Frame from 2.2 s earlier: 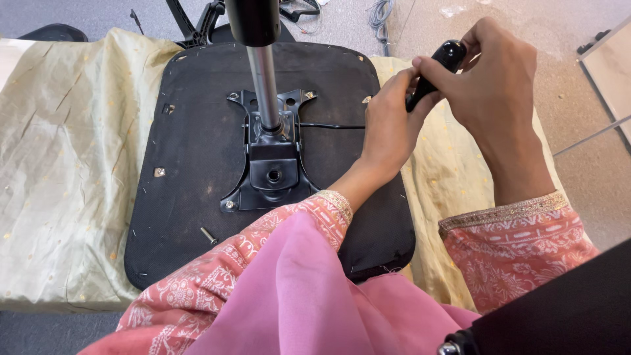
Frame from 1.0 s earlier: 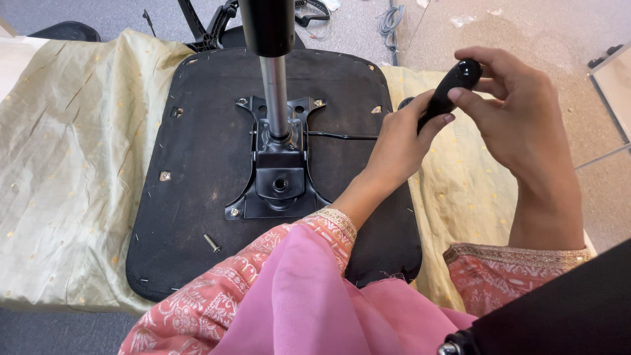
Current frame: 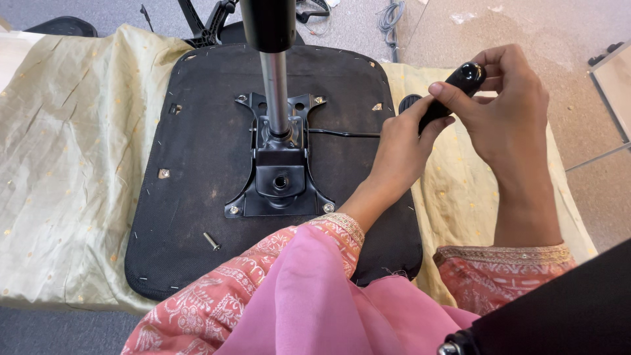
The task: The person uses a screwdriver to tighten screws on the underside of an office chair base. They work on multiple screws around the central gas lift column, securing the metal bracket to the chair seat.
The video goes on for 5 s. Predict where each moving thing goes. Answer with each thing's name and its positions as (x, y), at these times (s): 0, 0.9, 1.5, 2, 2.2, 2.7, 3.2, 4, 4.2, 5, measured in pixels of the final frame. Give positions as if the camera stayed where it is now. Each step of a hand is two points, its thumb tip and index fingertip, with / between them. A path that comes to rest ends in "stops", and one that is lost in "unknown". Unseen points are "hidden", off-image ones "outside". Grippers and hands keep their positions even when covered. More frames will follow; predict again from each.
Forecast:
left hand: (449, 118)/(443, 101) (447, 119)/(440, 108) (444, 117)/(437, 105) (445, 118)/(440, 107) (447, 120)/(441, 109) (442, 116)/(437, 107) (444, 122)/(439, 113) (452, 124)/(449, 112) (446, 118)/(441, 109) (446, 125)/(440, 116)
right hand: (439, 86)/(469, 64) (454, 105)/(463, 60) (454, 102)/(464, 60) (458, 96)/(469, 59) (450, 94)/(468, 65) (459, 89)/(462, 51) (437, 96)/(467, 67) (441, 93)/(467, 69) (460, 99)/(469, 54) (444, 97)/(473, 69)

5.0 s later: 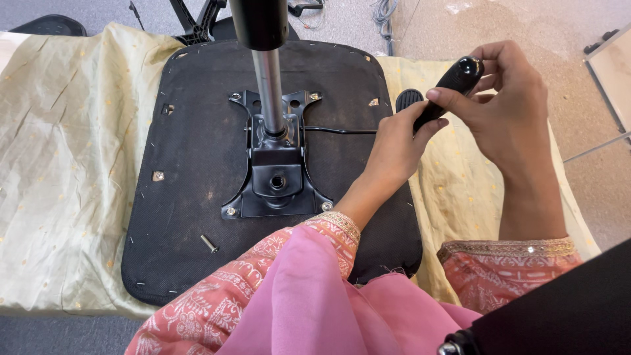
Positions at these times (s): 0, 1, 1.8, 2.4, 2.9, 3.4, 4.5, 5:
right hand: (439, 93)/(468, 64) (449, 99)/(452, 62) (441, 88)/(467, 60) (438, 91)/(470, 62) (445, 93)/(456, 59) (441, 101)/(457, 57) (434, 97)/(457, 66) (441, 107)/(444, 59)

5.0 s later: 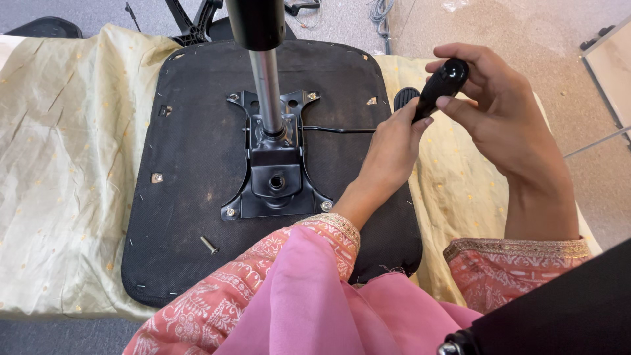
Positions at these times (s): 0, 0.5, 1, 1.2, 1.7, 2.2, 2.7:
black-handled screwdriver: (437, 89) (448, 97) (439, 91) (441, 94) (441, 88) (441, 98) (439, 94)
right hand: (438, 106)/(441, 57) (425, 95)/(462, 72) (434, 96)/(447, 65) (426, 93)/(457, 79) (440, 107)/(449, 58) (416, 100)/(460, 75) (428, 96)/(448, 72)

